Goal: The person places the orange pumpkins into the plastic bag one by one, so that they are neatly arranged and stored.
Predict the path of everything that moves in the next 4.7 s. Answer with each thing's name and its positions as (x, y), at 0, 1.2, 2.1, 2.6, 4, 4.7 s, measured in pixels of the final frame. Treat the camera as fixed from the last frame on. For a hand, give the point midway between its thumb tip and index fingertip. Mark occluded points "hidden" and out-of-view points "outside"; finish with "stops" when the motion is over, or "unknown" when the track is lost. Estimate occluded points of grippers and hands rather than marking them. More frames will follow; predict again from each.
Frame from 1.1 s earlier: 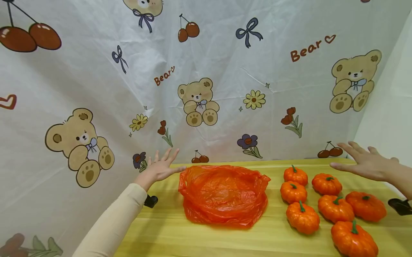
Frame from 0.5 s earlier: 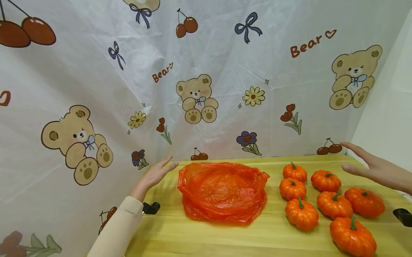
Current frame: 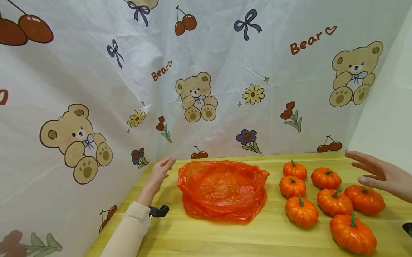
orange pumpkin with short stem: (365, 200) (365, 200) (364, 199) (364, 189) (325, 159) (301, 153)
left hand: (177, 159) (184, 168) (187, 172) stops
right hand: (354, 162) (358, 182) (359, 194) (359, 185) (326, 155) (300, 151)

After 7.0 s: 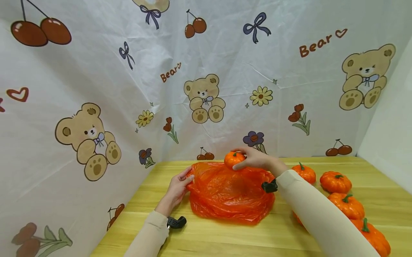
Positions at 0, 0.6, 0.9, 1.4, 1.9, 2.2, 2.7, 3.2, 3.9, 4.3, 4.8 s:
orange pumpkin with short stem: (235, 160) (226, 162) (222, 167) (215, 170) (213, 174) (211, 174) stops
right hand: (235, 160) (226, 163) (222, 167) (218, 173) (217, 176) (216, 175) (216, 177) (218, 176) (221, 168) (225, 166) (236, 173)

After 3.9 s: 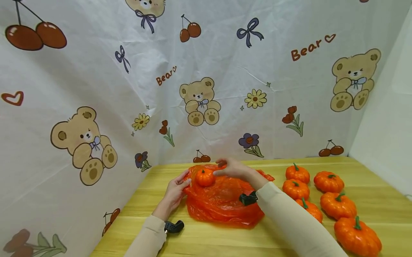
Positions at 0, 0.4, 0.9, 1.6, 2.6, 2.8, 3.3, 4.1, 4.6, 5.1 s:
right hand: (217, 170) (221, 167) (232, 175) (256, 184) (309, 198) (316, 199) (332, 202) (347, 208) (351, 216) (356, 221)

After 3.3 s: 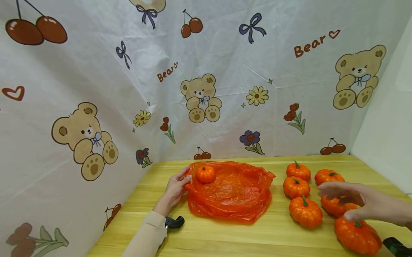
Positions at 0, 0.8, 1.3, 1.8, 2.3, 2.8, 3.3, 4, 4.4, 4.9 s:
orange pumpkin with green stem: (357, 236) (357, 236) (357, 236) (357, 236) (360, 238) (359, 239) (348, 230) (311, 194) (298, 183) (292, 175)
right hand: (333, 200) (348, 206) (352, 214) (356, 219) (361, 232) (360, 235) (350, 223) (313, 188) (302, 177) (296, 170)

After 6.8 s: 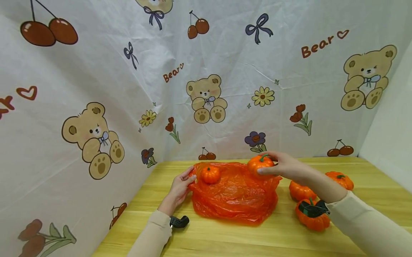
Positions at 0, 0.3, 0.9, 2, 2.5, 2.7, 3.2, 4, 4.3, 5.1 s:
orange pumpkin with green stem: (261, 166) (254, 165) (245, 163) (233, 168) (231, 172) stops
right hand: (260, 164) (253, 163) (244, 162) (234, 168) (233, 172) (234, 173) (235, 174) (236, 173) (238, 170) (243, 171)

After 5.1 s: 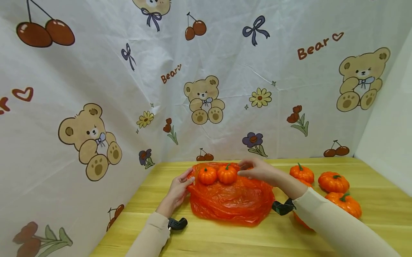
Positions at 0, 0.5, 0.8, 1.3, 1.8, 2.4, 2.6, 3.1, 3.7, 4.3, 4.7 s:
right hand: (240, 171) (255, 173) (264, 173) (276, 179) (294, 186) (304, 193) (305, 194) (307, 202) (308, 211) stops

